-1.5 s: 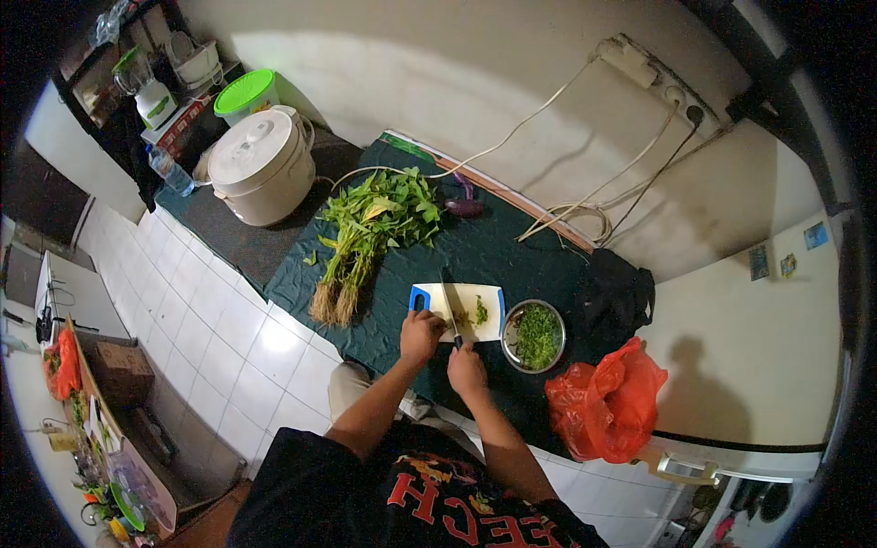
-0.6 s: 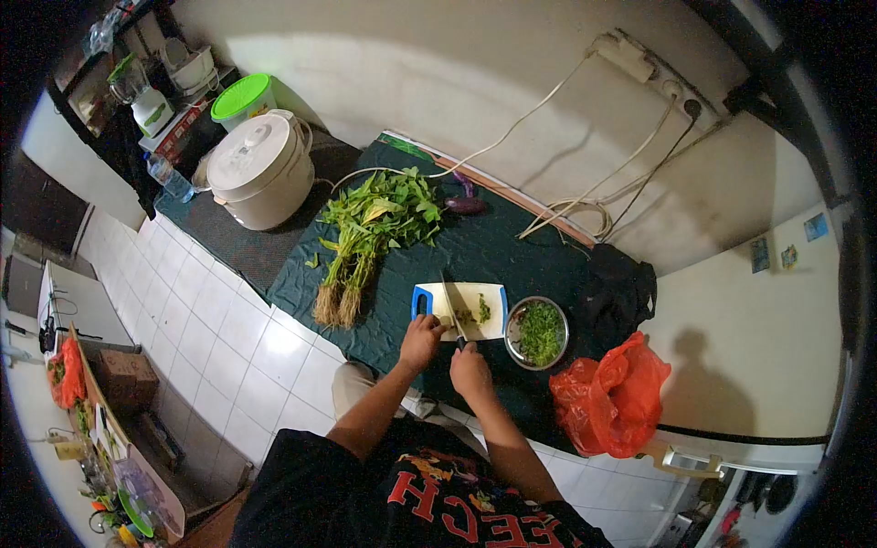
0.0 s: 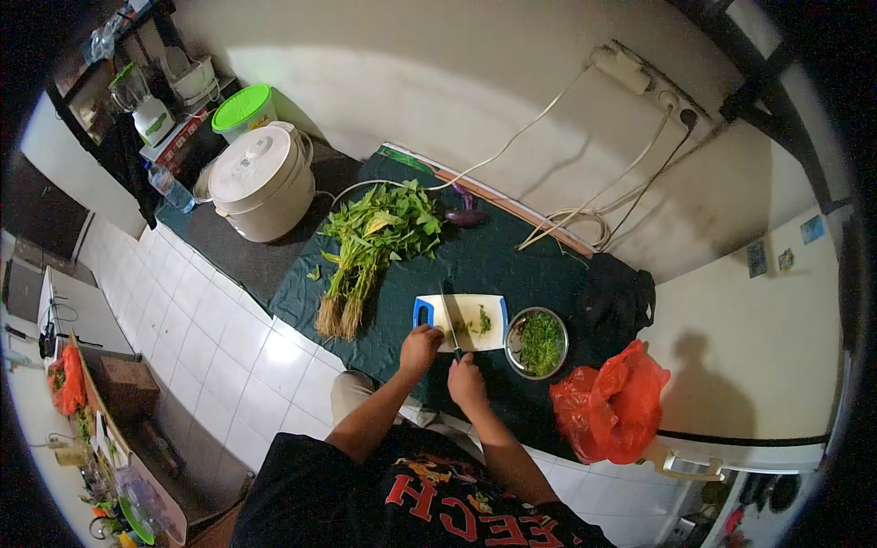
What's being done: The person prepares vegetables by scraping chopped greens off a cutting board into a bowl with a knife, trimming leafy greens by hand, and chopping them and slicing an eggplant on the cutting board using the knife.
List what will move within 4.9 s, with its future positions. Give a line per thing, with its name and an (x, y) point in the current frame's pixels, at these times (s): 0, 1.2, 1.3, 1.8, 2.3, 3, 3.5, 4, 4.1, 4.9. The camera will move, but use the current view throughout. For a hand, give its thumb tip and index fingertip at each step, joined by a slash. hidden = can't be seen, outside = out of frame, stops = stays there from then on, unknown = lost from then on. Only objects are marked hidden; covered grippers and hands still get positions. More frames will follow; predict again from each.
kitchen knife with dark handle: (452, 326) (478, 331) (481, 330) (486, 340) (478, 332) (472, 337) stops
left hand: (439, 339)/(441, 335) (437, 345)/(440, 341) (444, 340)/(449, 335) (446, 344)/(453, 338) (448, 337)/(423, 310) (451, 338)/(402, 300) unknown
right hand: (453, 360)/(465, 361) (478, 374)/(490, 376) (479, 372)/(493, 370) (485, 381)/(497, 376) (478, 377)/(492, 369) (471, 383)/(481, 383) (472, 373)/(476, 382) (473, 368)/(478, 376) (471, 370)/(477, 378) (472, 377)/(480, 383)

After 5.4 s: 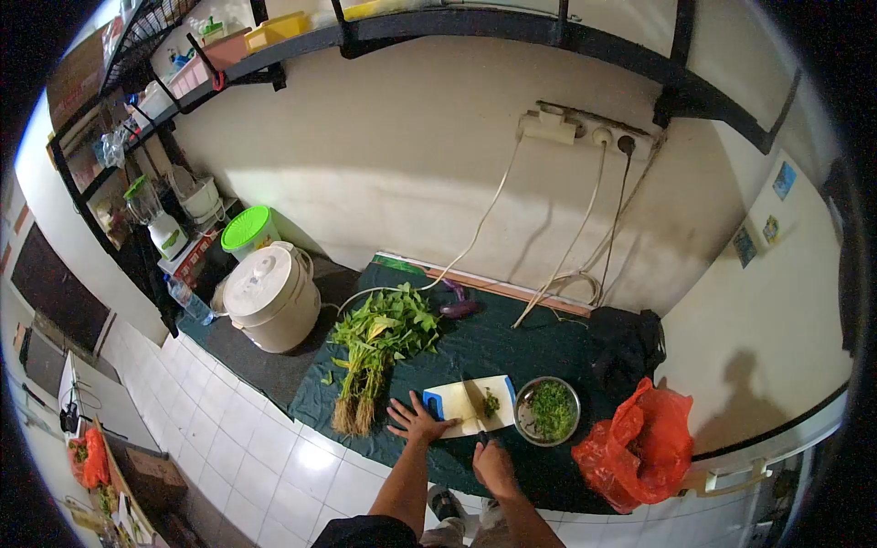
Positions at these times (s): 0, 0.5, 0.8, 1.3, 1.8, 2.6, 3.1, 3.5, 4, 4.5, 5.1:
kitchen knife with dark handle: (474, 406) (471, 408) (473, 402) (470, 402) (469, 409) (465, 412) (462, 403) (461, 403) (457, 407) (456, 407) (476, 410)
right hand: (477, 444)/(490, 447) (474, 445)/(485, 451) (472, 437)/(483, 444) (470, 443)/(480, 449) (475, 445)/(483, 452) (469, 444)/(477, 453) (466, 438)/(476, 445) (466, 438)/(475, 445) (460, 442)/(470, 449) (460, 440)/(471, 444) (474, 440)/(484, 447)

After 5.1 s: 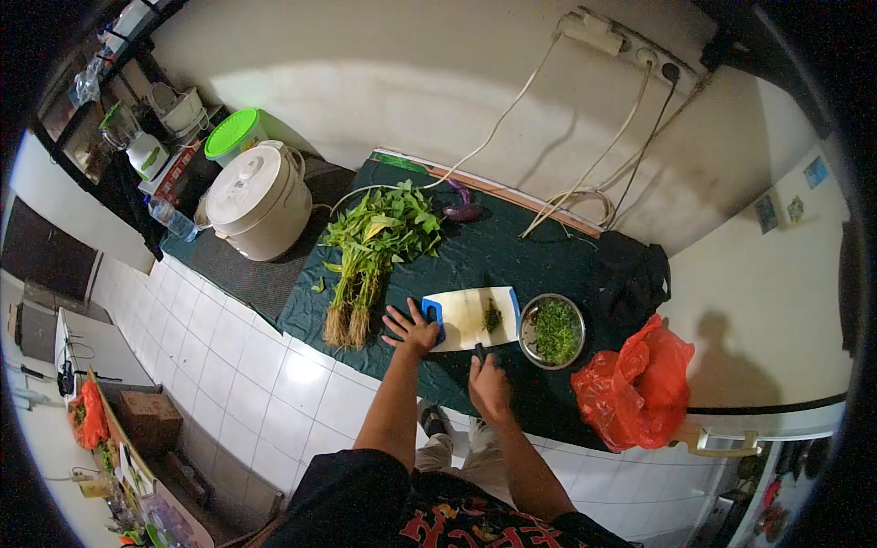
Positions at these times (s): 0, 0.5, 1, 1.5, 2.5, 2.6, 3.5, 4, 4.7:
kitchen knife with dark handle: (481, 323) (453, 335) (481, 330) (493, 344) (521, 347) (523, 347) (506, 360) (490, 338) (555, 344)
white and blue cutting board: (471, 318) (471, 318) (471, 318) (471, 318) (471, 318) (471, 318) (452, 324) (476, 316) (511, 323)
left hand: (440, 322)/(408, 298) (436, 327)/(407, 299) (438, 329)/(409, 301) (461, 345)/(489, 323) (473, 329)/(501, 299) (475, 326)/(486, 303) (420, 327)/(418, 331) (441, 335)/(445, 336) (480, 332)/(485, 331)
right hand: (478, 357)/(487, 366) (462, 372)/(474, 377) (489, 373)/(502, 374) (506, 383)/(520, 375) (534, 382)/(521, 397) (536, 385)/(523, 399) (515, 404)/(516, 412) (505, 397)/(513, 397) (566, 400)/(574, 402)

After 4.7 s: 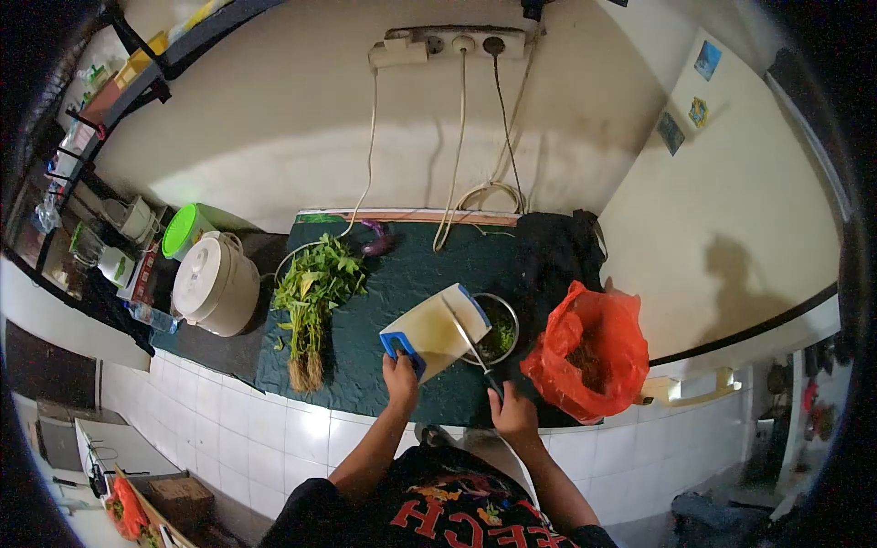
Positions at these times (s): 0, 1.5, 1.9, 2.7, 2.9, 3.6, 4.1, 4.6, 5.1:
kitchen knife with dark handle: (469, 341) (488, 352) (421, 342) (447, 382) (455, 364) (474, 356) (484, 339) (462, 353) (415, 369)
white and blue cutting board: (437, 333) (384, 334) stops
left hand: (401, 349)/(406, 347) (360, 356)/(352, 354) (442, 391)/(466, 364) (406, 403)/(403, 394) (422, 394)/(419, 376) (432, 374)/(435, 365) (445, 345)/(448, 337) (393, 383)/(389, 373) (392, 403)/(392, 391)
right hand: (493, 390)/(507, 390) (509, 398)/(523, 388) (463, 388)/(473, 372) (465, 426)/(481, 416) (475, 409)/(491, 398) (496, 399)/(508, 391) (492, 387)/(506, 381) (488, 394)/(499, 387) (449, 399)/(458, 388)

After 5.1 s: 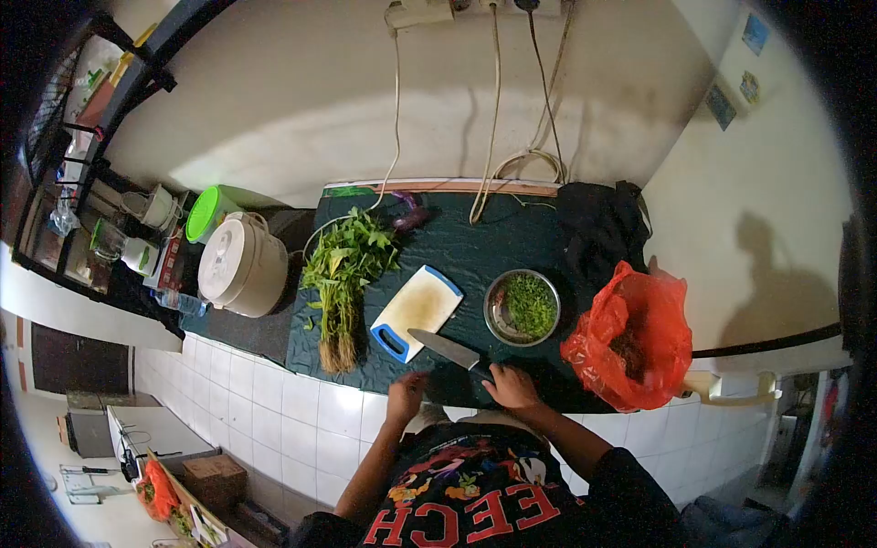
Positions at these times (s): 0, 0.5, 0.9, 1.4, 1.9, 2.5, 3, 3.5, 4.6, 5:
kitchen knife with dark handle: (451, 351) (451, 337) (438, 312) (455, 306) (488, 323) (473, 316) (452, 326) (442, 318) (446, 311) (458, 325)
white and blue cutting board: (418, 312) (417, 309) (420, 310) (436, 307) stops
dark purple eggplant: (410, 219) (410, 219) (410, 219) (410, 219) (407, 225) (435, 279) (443, 302) (444, 299) (444, 297) (407, 274)
left hand: (425, 386)/(425, 374) (411, 349)/(386, 335) (388, 345)/(378, 328) (391, 278)/(386, 260) (402, 224)/(401, 217) (430, 293)/(427, 270) (437, 312)/(435, 295) (436, 309)/(434, 293) (432, 305)/(430, 296) (409, 276)/(403, 264)
right hand: (485, 383)/(495, 372) (483, 375)/(493, 365) (462, 352)/(474, 345) (470, 353)/(484, 350) (504, 377)/(519, 372) (486, 365)/(494, 358) (459, 354)/(474, 348) (451, 349)/(467, 350) (451, 334)/(465, 335) (467, 355)/(482, 352)

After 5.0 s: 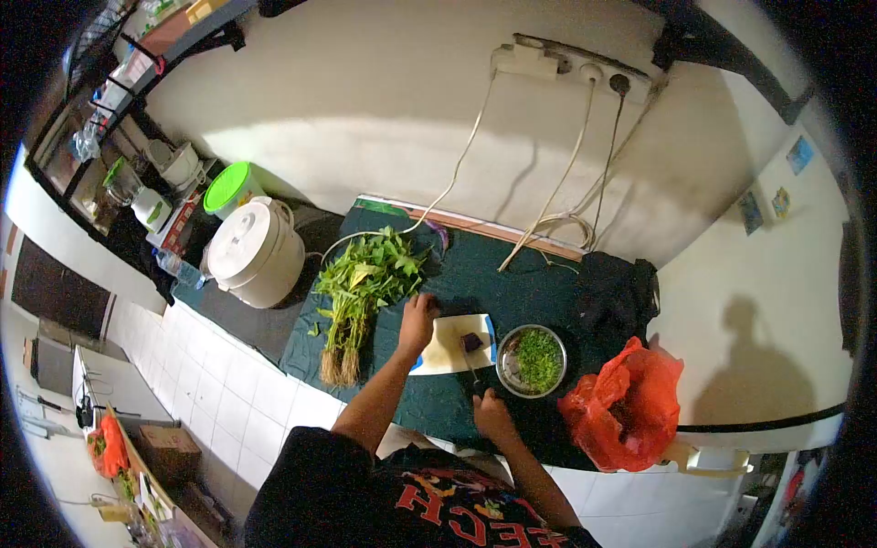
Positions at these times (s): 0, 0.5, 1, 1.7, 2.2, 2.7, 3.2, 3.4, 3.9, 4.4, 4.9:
kitchen knife with dark handle: (470, 366) (504, 406) (507, 396) (478, 389) (480, 383) (474, 388) (471, 387) (471, 388) (473, 385) (467, 371) (470, 367)
dark purple eggplant: (432, 307) (434, 289) (436, 273) stops
cut chunk of eggplant: (471, 341) (471, 341) (459, 347) stops
left hand: (434, 310)/(431, 297) (452, 285)/(439, 255) (462, 355)/(454, 343) (457, 359)/(454, 342) (458, 357)/(454, 341) (458, 353)/(457, 343) (457, 351)/(457, 348) (455, 352)/(457, 351) (460, 350)/(460, 351) (457, 353)/(458, 342) (457, 354)/(456, 344)
right hand: (473, 396)/(487, 396) (510, 458)/(522, 455) (514, 444)/(524, 440) (483, 428)/(497, 414) (488, 425)/(500, 412) (478, 424)/(491, 414) (475, 424)/(487, 421) (475, 427)/(485, 423) (476, 426)/(485, 420) (469, 408)/(480, 404) (473, 402)/(485, 402)

